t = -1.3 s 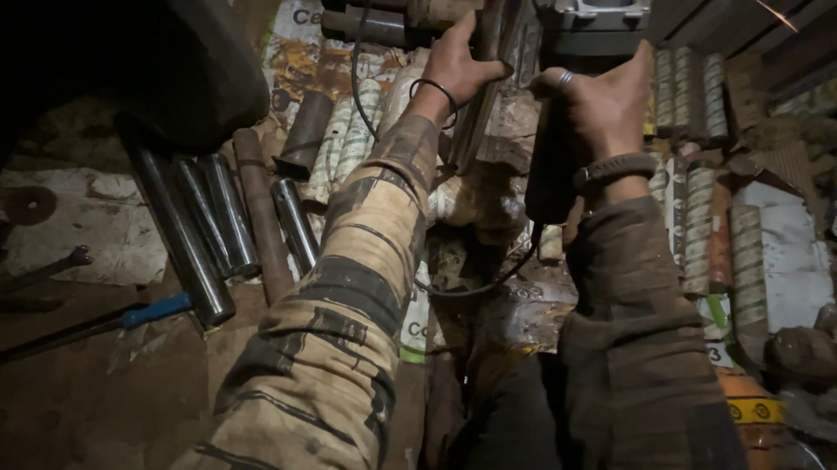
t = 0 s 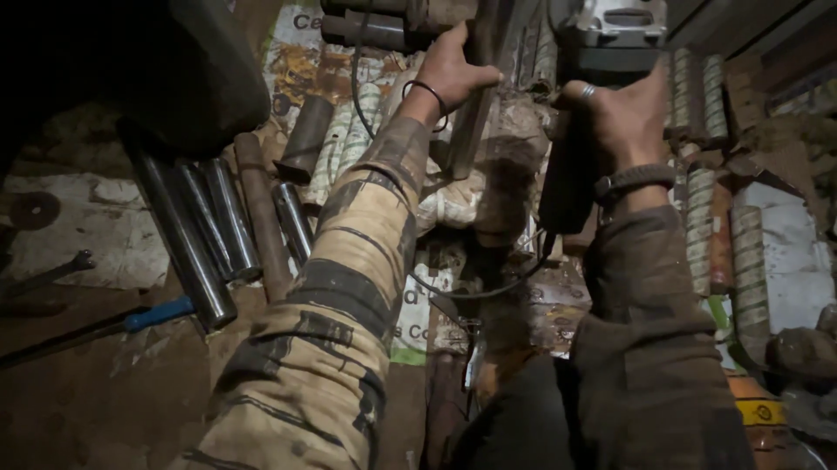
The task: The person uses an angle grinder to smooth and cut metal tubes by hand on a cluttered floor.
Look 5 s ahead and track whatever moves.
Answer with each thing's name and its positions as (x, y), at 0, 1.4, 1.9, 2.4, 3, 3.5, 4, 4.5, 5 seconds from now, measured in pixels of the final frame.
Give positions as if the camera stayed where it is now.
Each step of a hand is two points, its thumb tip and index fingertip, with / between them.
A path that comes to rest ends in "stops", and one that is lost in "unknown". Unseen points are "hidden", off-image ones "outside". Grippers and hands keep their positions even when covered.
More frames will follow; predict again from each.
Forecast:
corded angle grinder: (599, 89) (586, 85) (590, 89) stops
left hand: (499, 73)/(481, 28) (501, 69)/(481, 5) (501, 79)/(487, 13) (499, 80)/outside stops
right hand: (570, 82)/(614, 49) (561, 81)/(584, 59) (563, 84)/(587, 49) (560, 84)/(580, 51) (561, 89)/(581, 63) (559, 89)/(592, 45) (556, 95)/(597, 50) (551, 98)/(588, 55) (557, 90)/(600, 44)

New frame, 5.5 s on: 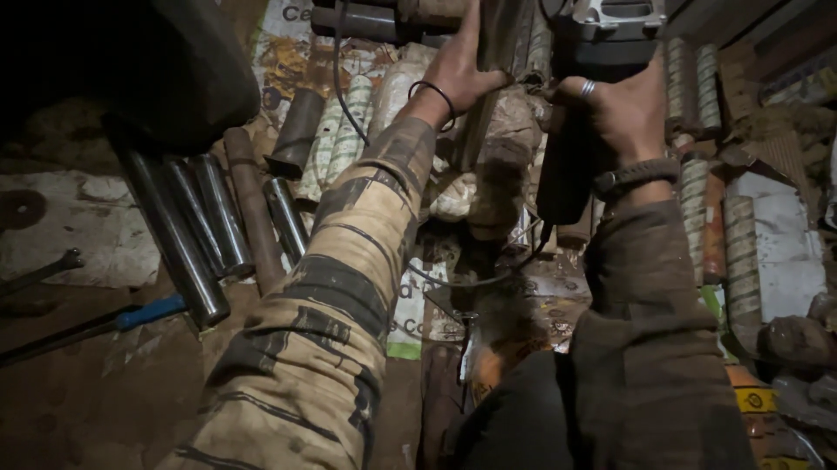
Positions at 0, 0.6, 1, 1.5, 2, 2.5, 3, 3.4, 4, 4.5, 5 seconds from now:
right hand: (567, 81)/(593, 48) (557, 85)/(613, 35) (558, 82)/(594, 46) (557, 83)/(597, 37) (562, 89)/(597, 49) (555, 82)/(592, 35) (557, 82)/(604, 33) (551, 80)/(602, 31) (562, 78)/(618, 31) (572, 76)/(597, 41) (575, 72)/(589, 49)

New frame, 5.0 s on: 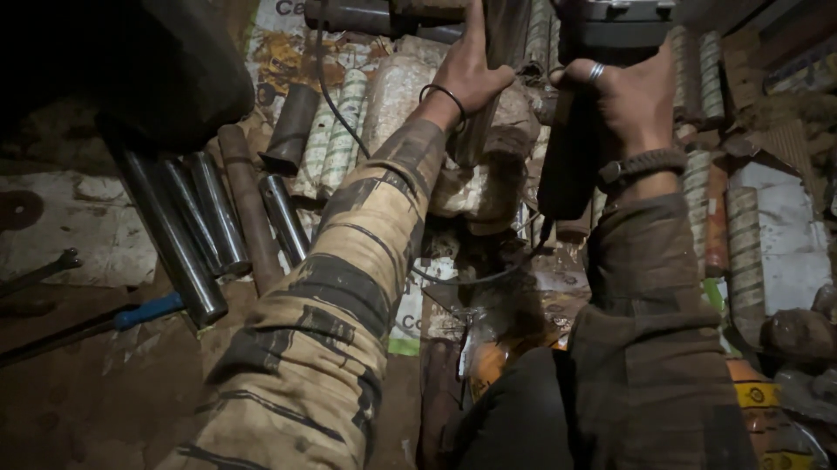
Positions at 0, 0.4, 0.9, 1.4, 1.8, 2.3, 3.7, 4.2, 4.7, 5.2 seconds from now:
corded angle grinder: (600, 68) (595, 77) (596, 71) (606, 74) (604, 74) (625, 101) (624, 98) (628, 98) (640, 100) (681, 117)
thick steel rod: (500, 52) (502, 53) (501, 53) (504, 52) (508, 52) (460, 60) (483, 61) (499, 57) (494, 71) (454, 68)
left hand: (506, 72)/outside (508, 68)/outside (508, 63)/outside (511, 66)/outside (505, 66)/outside (479, 41)/(462, 43) outside (552, 5)/outside (522, 91)/(501, 38) (468, 85)/(487, 52)
right hand: (574, 66)/(588, 42) (567, 75)/(601, 32) (567, 71)/(637, 20) (571, 74)/(652, 16) (571, 75)/(619, 26) (599, 89)/(628, 61) (601, 89)/(599, 89) (605, 92)/(600, 94) (616, 93)/(618, 89) (654, 109)/(658, 105)

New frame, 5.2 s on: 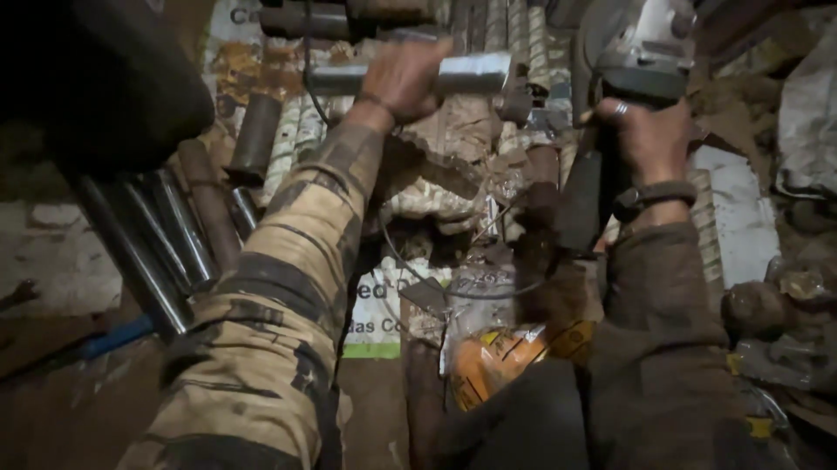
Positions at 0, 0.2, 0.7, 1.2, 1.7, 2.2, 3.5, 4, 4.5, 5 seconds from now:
corded angle grinder: (628, 111) (635, 117) (651, 110) (550, 151) (578, 132) (557, 137) (567, 139) (562, 133) (561, 133) (553, 147)
thick steel rod: (412, 74) (411, 107) (429, 48) (421, 64) (426, 75) (423, 81) (431, 86) stops
left hand: (428, 90)/(443, 57) (421, 125)/(436, 82) (449, 57)/outside (447, 60)/(442, 30) (448, 81)/(442, 36) (445, 92)/(445, 44) (449, 99)/(450, 53) (451, 93)/(446, 59) (447, 96)/(446, 64) (453, 98)/(447, 73)
right hand: (602, 105)/(605, 100) (611, 112)/(613, 107) (626, 102)/(621, 104) (518, 155)/(531, 122) (535, 144)/(575, 101) (515, 147)/(563, 99) (521, 151)/(558, 109) (513, 143)/(567, 83) (514, 148)/(561, 93) (510, 159)/(556, 92)

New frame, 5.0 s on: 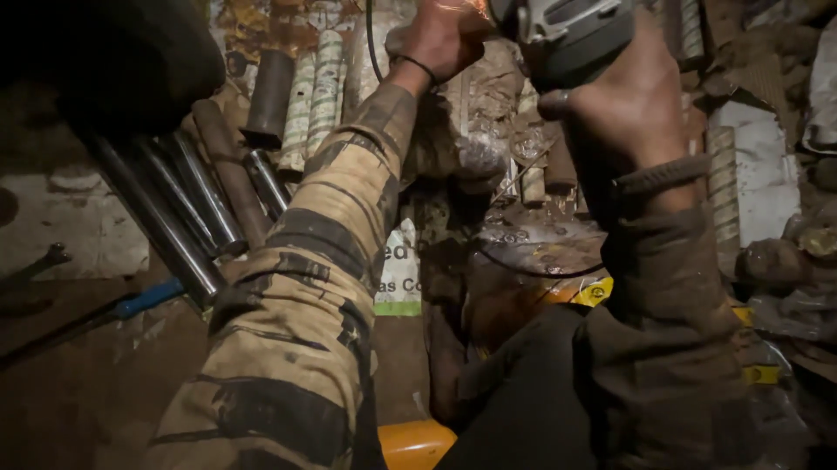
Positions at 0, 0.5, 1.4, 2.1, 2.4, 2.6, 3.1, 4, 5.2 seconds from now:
corded angle grinder: (591, 78) (594, 73) (601, 74) (602, 73) (602, 71) (597, 74) (605, 78) (611, 70) (616, 66)
thick steel rod: (454, 22) (455, 27) (459, 32) (459, 34) (456, 33) (456, 27) (459, 31) (456, 23) outside
left hand: (477, 37)/(471, 8) (479, 37)/(481, 18) (478, 43)/(484, 15) (476, 43)/(477, 11) (467, 39)/(473, 18) (473, 39)/(474, 25) (474, 43)/(474, 17) (477, 32)/outside outside
right hand: (545, 94)/(598, 16) (549, 89)/(605, 3) (553, 87)/(608, 2) (558, 85)/(612, 7) (558, 84)/outside (556, 90)/(609, 10) (561, 83)/outside (573, 83)/(633, 34) (576, 73)/(612, 32)

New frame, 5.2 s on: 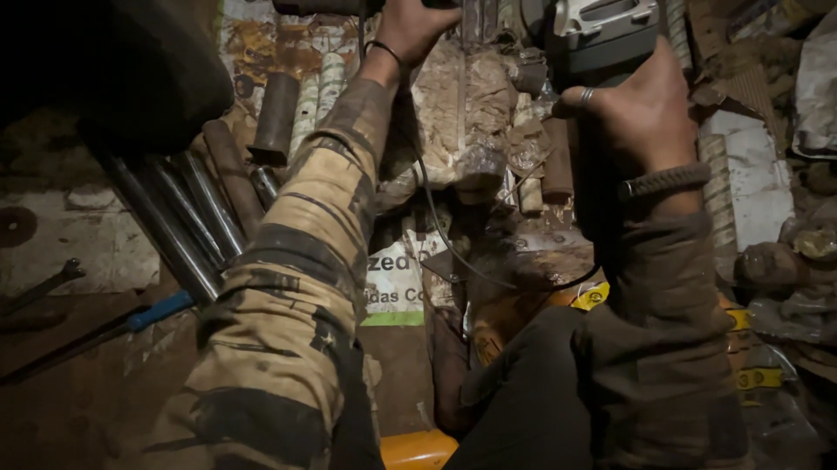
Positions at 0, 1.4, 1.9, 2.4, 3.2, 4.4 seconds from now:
corded angle grinder: (608, 85) (632, 79) (623, 77) (618, 78) (630, 79) (617, 87)
thick steel rod: (424, 16) (444, 7) (428, 7) (431, 20) (424, 14) (473, 45)
left hand: (461, 13)/(447, 3) (477, 4)/outside outside (484, 21)/outside (469, 9)/outside (508, 44)/(510, 2)
right hand: (570, 92)/(603, 53) (596, 84)/(620, 49) (589, 81)/(611, 45) (590, 86)/(619, 51) (597, 86)/(623, 46) (582, 89)/(621, 52)

